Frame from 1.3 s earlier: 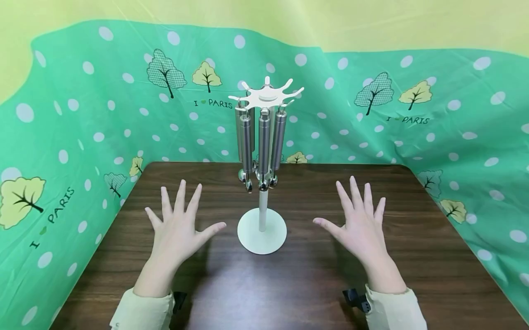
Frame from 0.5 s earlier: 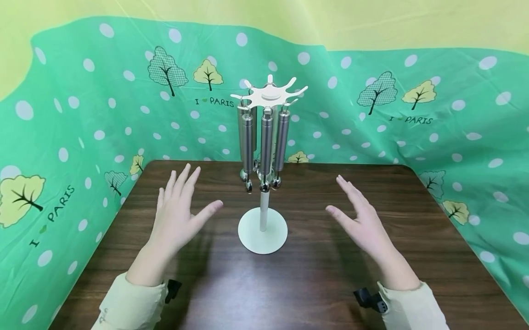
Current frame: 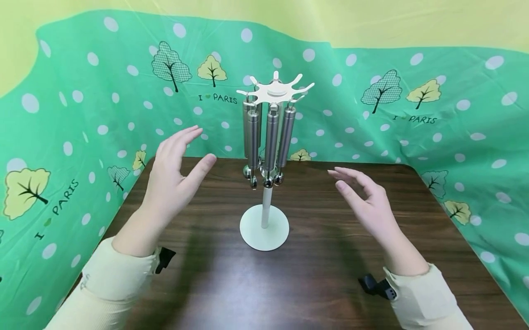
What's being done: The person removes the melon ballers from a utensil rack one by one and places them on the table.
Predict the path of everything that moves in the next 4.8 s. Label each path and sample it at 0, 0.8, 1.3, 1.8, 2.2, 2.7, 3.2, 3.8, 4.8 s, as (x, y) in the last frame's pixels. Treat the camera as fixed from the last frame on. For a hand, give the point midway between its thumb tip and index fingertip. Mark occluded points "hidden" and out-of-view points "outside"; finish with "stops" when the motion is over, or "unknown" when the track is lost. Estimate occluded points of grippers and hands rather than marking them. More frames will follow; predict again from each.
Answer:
steel melon baller: (285, 142) (285, 142) (285, 142) (286, 143) (291, 145) (307, 143) (318, 164) (314, 190) (308, 213)
left hand: (215, 143) (227, 91) (255, 83) (256, 90) stops
right hand: (345, 177) (323, 155) (304, 150) (291, 154) (295, 155) (310, 153) (322, 169) (320, 191) (316, 210)

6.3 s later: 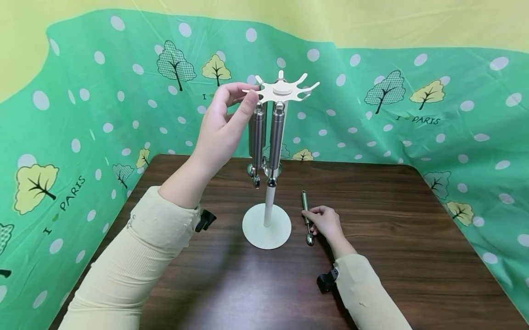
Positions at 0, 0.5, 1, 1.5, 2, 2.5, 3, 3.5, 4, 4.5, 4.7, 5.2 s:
steel melon baller: (276, 144) (276, 144) (276, 144) (280, 144) (282, 144) (284, 144) (283, 145) (290, 148) (303, 151) (311, 169) (312, 176) (317, 187)
steel melon baller: (259, 144) (259, 144) (259, 144) (264, 146) (266, 147) stops
left hand: (261, 91) (260, 93) (260, 95) (260, 100) (262, 101) (264, 101) (265, 101) (265, 101) (265, 102) (255, 95) stops
right hand: (314, 213) (321, 206) (322, 189) (313, 178) (305, 162) (301, 149) (290, 149) (295, 151) (307, 157) (317, 172) (318, 179) (323, 187)

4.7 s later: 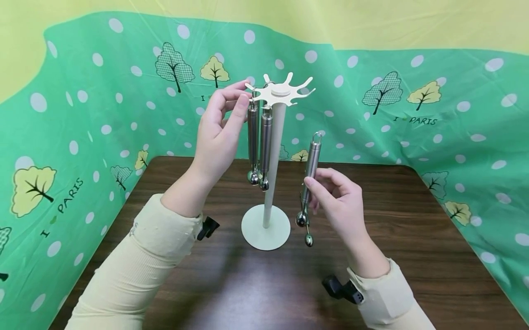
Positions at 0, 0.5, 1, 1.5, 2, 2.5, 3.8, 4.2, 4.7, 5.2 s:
steel melon baller: (310, 177) (315, 187) (319, 190) (323, 191) (327, 194) (330, 199) (327, 216) (324, 216) (321, 216) (320, 215)
right hand: (316, 180) (321, 188) (326, 189) (331, 189) (335, 192) (337, 197) (334, 209) (331, 209) (328, 211) (327, 211)

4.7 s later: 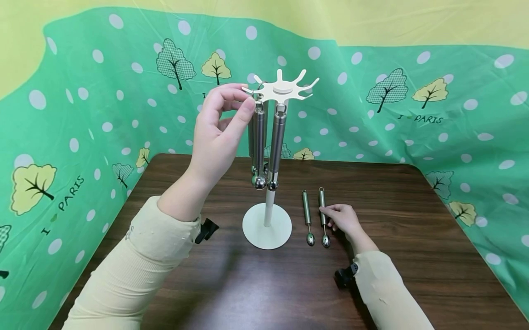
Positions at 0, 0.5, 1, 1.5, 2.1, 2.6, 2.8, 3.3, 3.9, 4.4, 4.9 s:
steel melon baller: (278, 147) (278, 147) (278, 147) (278, 147) (278, 147) (283, 148) (285, 147) (288, 148) (291, 147) stops
steel melon baller: (260, 145) (260, 145) (260, 145) (260, 145) (261, 146) (265, 148) (266, 148) (269, 150) (273, 151) (277, 151) (277, 151)
left hand: (258, 103) (258, 103) (258, 103) (258, 102) (260, 103) (263, 106) (265, 106) (268, 109) (273, 109) (280, 110) (266, 99)
right hand: (330, 210) (329, 210) (329, 210) (330, 211) (331, 210) (334, 196) (332, 190) (323, 176) (312, 166) (305, 157) (300, 160)

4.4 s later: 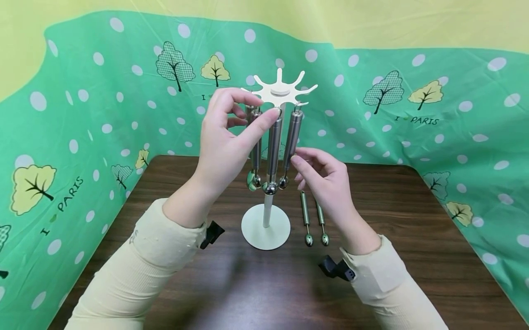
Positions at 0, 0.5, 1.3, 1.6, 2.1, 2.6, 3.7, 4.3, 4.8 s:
steel melon baller: (291, 146) (292, 148) (301, 147) (311, 148) (329, 157) (343, 169) (351, 188) (348, 202) (342, 211)
left hand: (276, 109) (263, 99) (260, 91) (258, 90) (257, 91) (261, 94) stops
right hand: (302, 156) (297, 159) (306, 160) (316, 159) (334, 166) (349, 175) (358, 191) (356, 200) (350, 209)

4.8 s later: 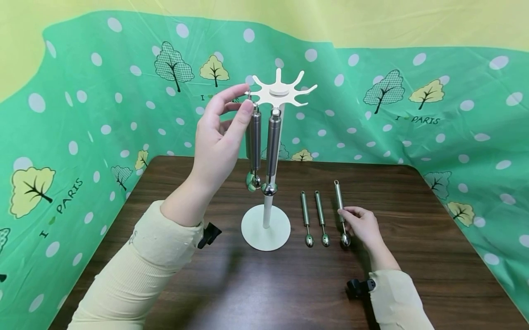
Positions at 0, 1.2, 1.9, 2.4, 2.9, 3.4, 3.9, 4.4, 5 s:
steel melon baller: (273, 150) (273, 150) (273, 150) (274, 151) (279, 152) (284, 151) (291, 149) stops
steel melon baller: (255, 146) (255, 146) (255, 146) (256, 147) (260, 150) (265, 151) (273, 152) stops
steel melon baller: (249, 145) (249, 145) (249, 145) (249, 146) (250, 149) (253, 151) (258, 154) stops
right hand: (349, 210) (345, 217) (345, 216) (345, 215) (347, 205) (342, 190) (336, 179) (322, 169) (311, 153)

